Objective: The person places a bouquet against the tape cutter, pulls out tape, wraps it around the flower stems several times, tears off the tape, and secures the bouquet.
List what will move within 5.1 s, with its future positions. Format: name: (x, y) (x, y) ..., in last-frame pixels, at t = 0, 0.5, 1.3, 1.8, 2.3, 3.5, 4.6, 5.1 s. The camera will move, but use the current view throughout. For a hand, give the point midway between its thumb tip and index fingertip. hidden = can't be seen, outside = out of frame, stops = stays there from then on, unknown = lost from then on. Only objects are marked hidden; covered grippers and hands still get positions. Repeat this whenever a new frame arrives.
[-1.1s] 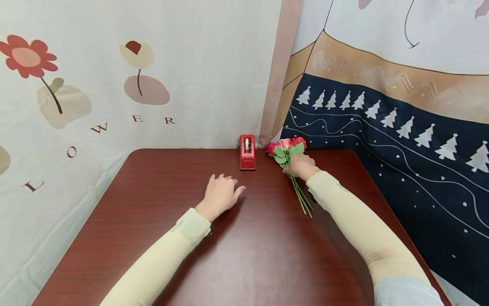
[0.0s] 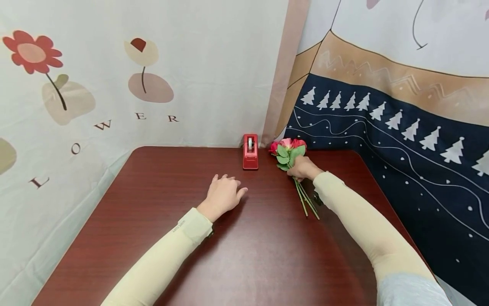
bouquet of red and pink roses: (290, 162) (291, 158) (251, 150) (235, 184) (232, 186) (234, 181) stops
left hand: (237, 188) (236, 187) (233, 169) (232, 163) (233, 164) (236, 158) stops
right hand: (286, 175) (285, 172) (257, 167) (237, 185) (235, 186) (249, 153) (247, 151) (246, 158)

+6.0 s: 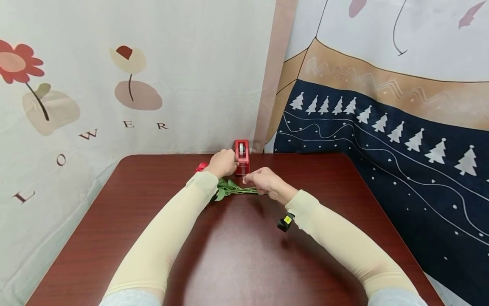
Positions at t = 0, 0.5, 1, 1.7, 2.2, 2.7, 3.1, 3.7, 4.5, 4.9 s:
bouquet of red and pink roses: (225, 187) (225, 187) (214, 177) stops
strip of clear tape: (243, 169) (243, 173) (243, 176) stops
left hand: (230, 165) (228, 166) (232, 188) (229, 194) (227, 191) stops
right hand: (238, 184) (238, 187) (239, 194) (239, 198) (239, 198) (238, 198) (238, 196) (237, 193) (243, 189) (238, 193)

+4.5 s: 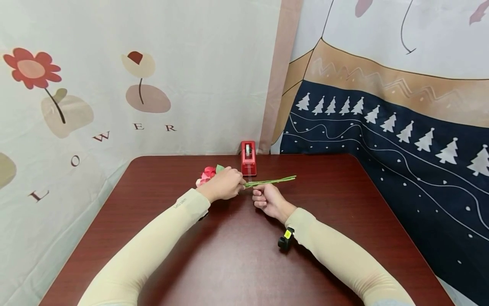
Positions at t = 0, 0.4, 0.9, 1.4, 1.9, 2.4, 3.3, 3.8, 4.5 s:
left hand: (236, 189) (236, 189) (235, 185) (236, 181) (235, 180) (237, 185) (241, 186) (239, 182) (237, 179)
right hand: (250, 190) (244, 194) (250, 176) (248, 185) (249, 185) (248, 185) (246, 183) stops

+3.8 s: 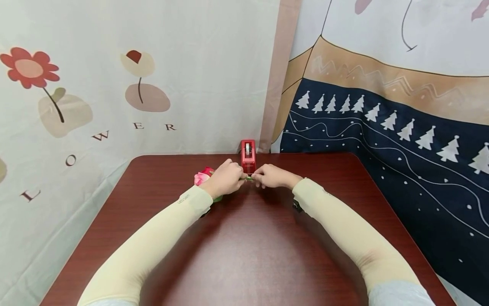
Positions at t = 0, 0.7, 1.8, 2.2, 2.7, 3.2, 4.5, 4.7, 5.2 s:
bouquet of red and pink roses: (218, 180) (216, 177) (218, 180) (216, 176) (216, 170) (219, 165) stops

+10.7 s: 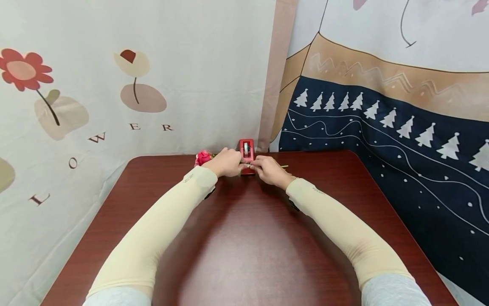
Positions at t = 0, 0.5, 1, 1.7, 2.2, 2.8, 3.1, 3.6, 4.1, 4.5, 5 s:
left hand: (239, 168) (240, 170) (239, 169) (239, 168) (239, 171) (239, 175) (238, 177) (239, 182) (239, 180) stops
right hand: (243, 168) (243, 168) (243, 167) (244, 169) (244, 170) (245, 174) stops

